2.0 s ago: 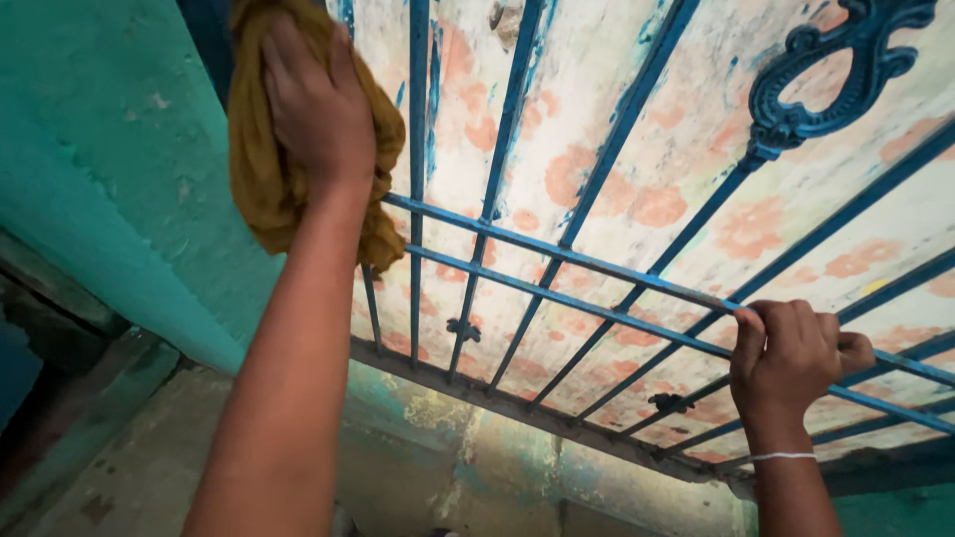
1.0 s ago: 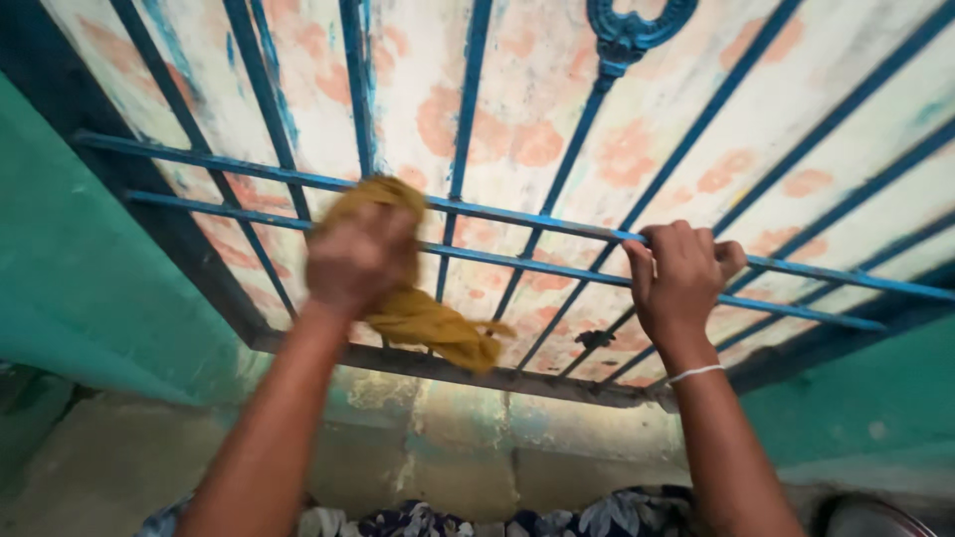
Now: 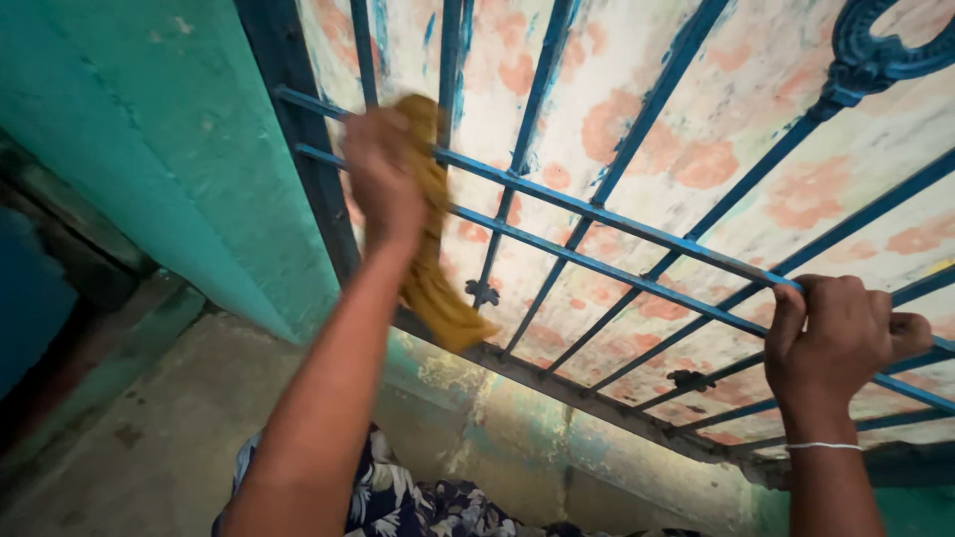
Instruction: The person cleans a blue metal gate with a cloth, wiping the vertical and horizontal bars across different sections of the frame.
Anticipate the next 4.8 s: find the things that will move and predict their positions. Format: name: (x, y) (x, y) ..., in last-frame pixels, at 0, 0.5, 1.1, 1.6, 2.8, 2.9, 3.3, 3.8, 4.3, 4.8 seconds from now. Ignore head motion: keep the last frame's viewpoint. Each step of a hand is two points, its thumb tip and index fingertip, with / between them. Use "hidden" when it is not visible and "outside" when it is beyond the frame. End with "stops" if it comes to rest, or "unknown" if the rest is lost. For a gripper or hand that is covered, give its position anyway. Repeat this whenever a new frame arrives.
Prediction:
mustard yellow cloth: (425, 231) (345, 199) (691, 368) outside (949, 460) (930, 457) outside outside (951, 518) (865, 483)
left hand: (388, 122)/(395, 115) (362, 129)/(325, 121) (709, 322)/(719, 294) (582, 262)/(564, 189) (553, 244)/(546, 207) (555, 240)/(549, 206) (549, 239)/(539, 210) stops
right hand: (790, 300)/(796, 311) (789, 293)/(794, 311) (692, 367)/(747, 312) outside outside outside outside outside outside outside

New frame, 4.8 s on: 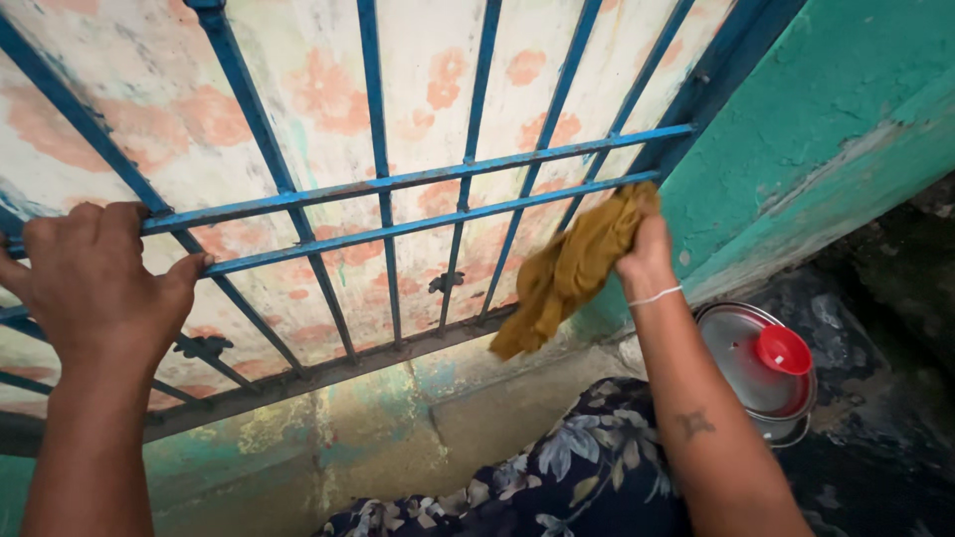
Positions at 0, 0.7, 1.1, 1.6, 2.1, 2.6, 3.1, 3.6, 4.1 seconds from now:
mustard yellow cloth: (575, 265) (622, 280) (622, 241) (610, 274) (595, 260) (614, 244) (617, 267) (625, 259) (616, 236)
left hand: (176, 267)/(130, 242) (178, 266)/(126, 245) (179, 269)/(127, 240) (190, 270)/(140, 249) (176, 266)/(126, 228) (217, 283)/(143, 223) (176, 254)/(141, 258) (169, 246)/(138, 247) (172, 243)/(135, 254)
right hand: (638, 192)/(619, 182) (635, 197)/(651, 172) (645, 187)/(660, 167) (629, 191)/(645, 167) (593, 194)/(613, 174) (611, 185)/(622, 167) (616, 216)/(628, 185) (647, 184)/(663, 159) (648, 165)/(665, 127)

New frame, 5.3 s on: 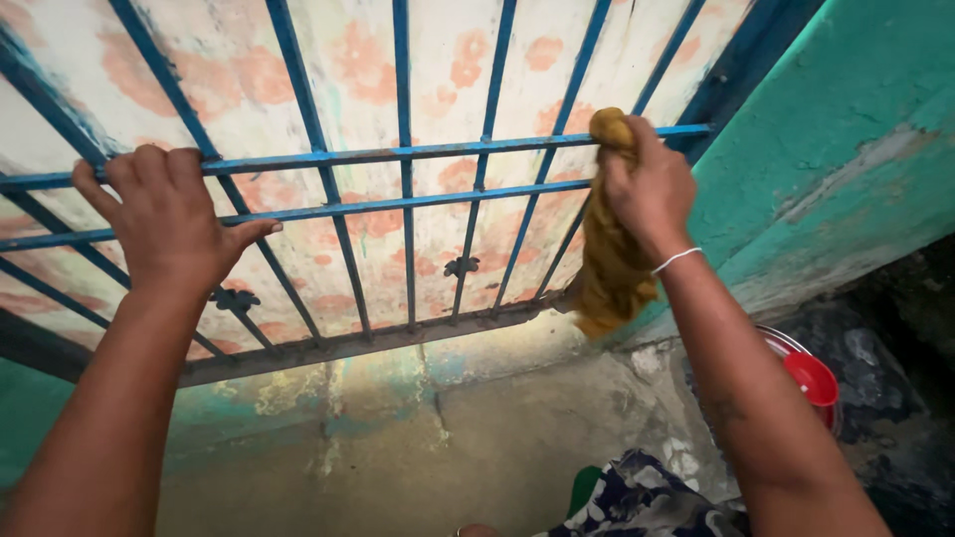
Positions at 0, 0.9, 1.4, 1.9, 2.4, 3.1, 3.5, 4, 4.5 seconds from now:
mustard yellow cloth: (612, 239) (585, 269) (572, 272) (597, 256) (600, 254) (650, 263) (605, 277) (638, 255) (639, 263)
left hand: (262, 227)/(178, 166) (242, 231)/(187, 180) (228, 227)/(178, 176) (238, 226)/(183, 177) (239, 228)/(188, 185) (240, 233)/(188, 180) (230, 228)/(179, 179) (242, 231)/(191, 178) (239, 230)/(189, 177)
right hand: (605, 153)/(616, 119) (592, 203)/(599, 166) (590, 215)/(592, 178) (601, 208)/(617, 178) (654, 190)/(655, 175) (664, 196)/(681, 163) (637, 209)/(643, 174) (644, 189)/(659, 156) (657, 191)/(671, 163)

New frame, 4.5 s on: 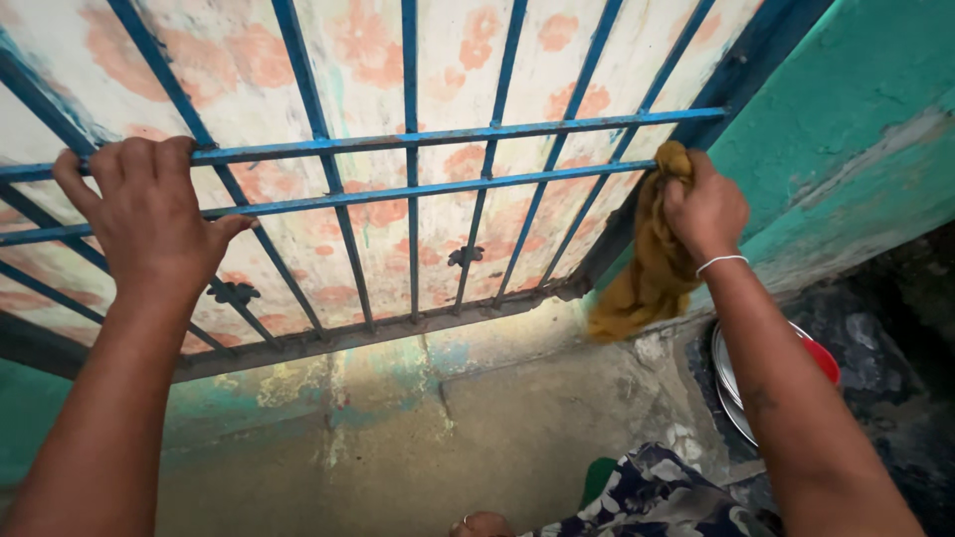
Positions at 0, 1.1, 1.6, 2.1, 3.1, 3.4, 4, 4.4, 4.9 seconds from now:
mustard yellow cloth: (651, 254) (650, 264) (637, 255) (612, 245) (587, 257) (670, 234) (654, 215) (641, 215) (649, 205)
left hand: (233, 217)/(177, 159) (238, 214)/(186, 160) (234, 215)/(177, 160) (232, 217)/(175, 162) (231, 213)/(175, 157) (252, 219)/(193, 166) (237, 219)/(181, 153) stops
right hand: (673, 179)/(688, 150) (673, 161)/(696, 147) (661, 169)/(675, 149) (617, 176)/(627, 159) (601, 186)/(610, 157) (684, 171)/(699, 153) (707, 124)/(732, 83) (657, 136)/(674, 103) (666, 137)/(684, 109)

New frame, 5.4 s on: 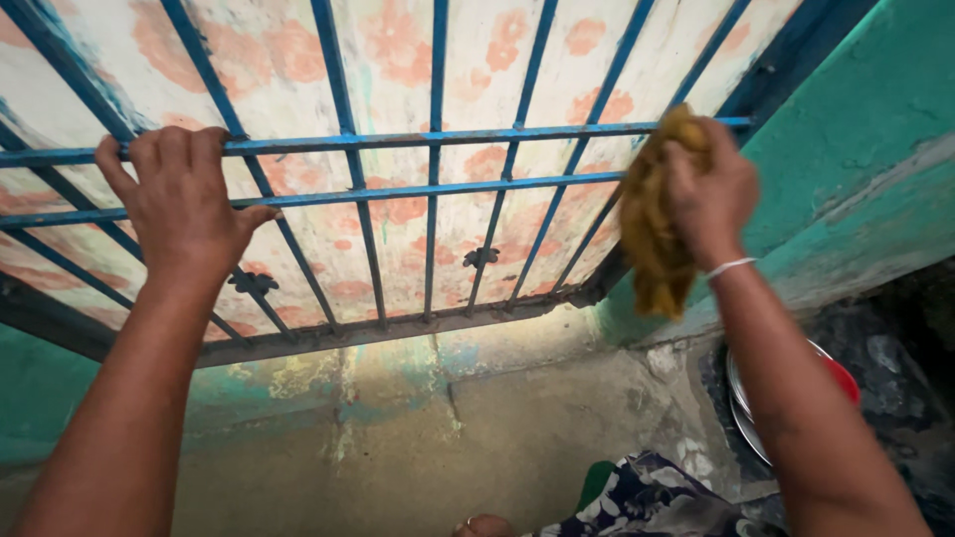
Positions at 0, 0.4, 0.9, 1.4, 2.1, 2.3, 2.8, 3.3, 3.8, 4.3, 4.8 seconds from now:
mustard yellow cloth: (657, 216) (632, 236) (614, 218) (655, 209) (639, 240) (688, 221) (644, 224) (535, 217) (615, 241) (564, 229) (525, 256)
right hand: (670, 143)/(688, 119) (682, 143)/(693, 115) (625, 160)/(643, 135) (746, 128)/(722, 115) (699, 156)/(674, 147) (741, 150)/(735, 136) (679, 155)/(700, 125) (514, 175)/(528, 123) (652, 163)/(664, 117) (587, 149)/(605, 120) (512, 187)/(512, 132)

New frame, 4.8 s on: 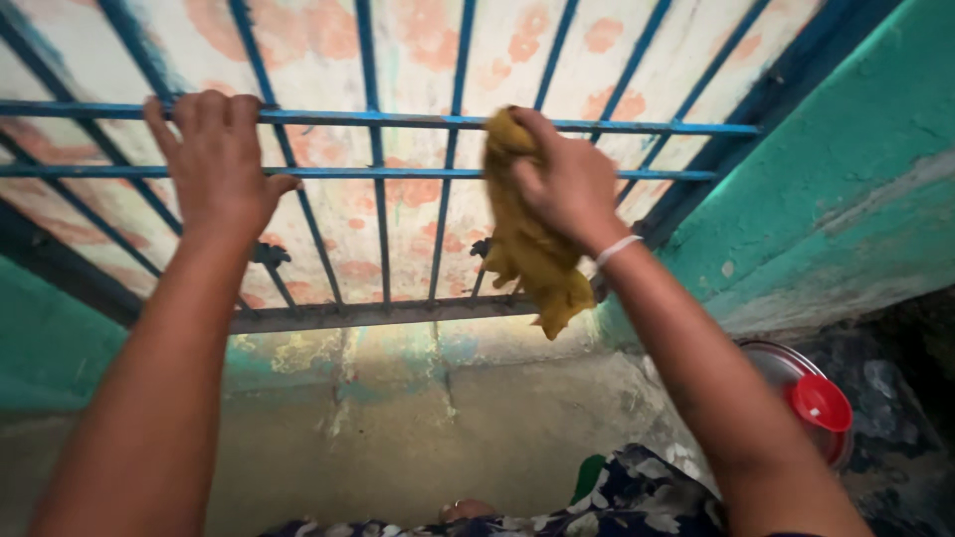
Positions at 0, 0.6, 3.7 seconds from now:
mustard yellow cloth: (525, 231) (459, 245) hidden
left hand: (291, 176)/(247, 119) (422, 255)/(389, 209) unknown
right hand: (517, 165)/(520, 115) (437, 198)/(456, 147) (443, 79)/(458, 102)

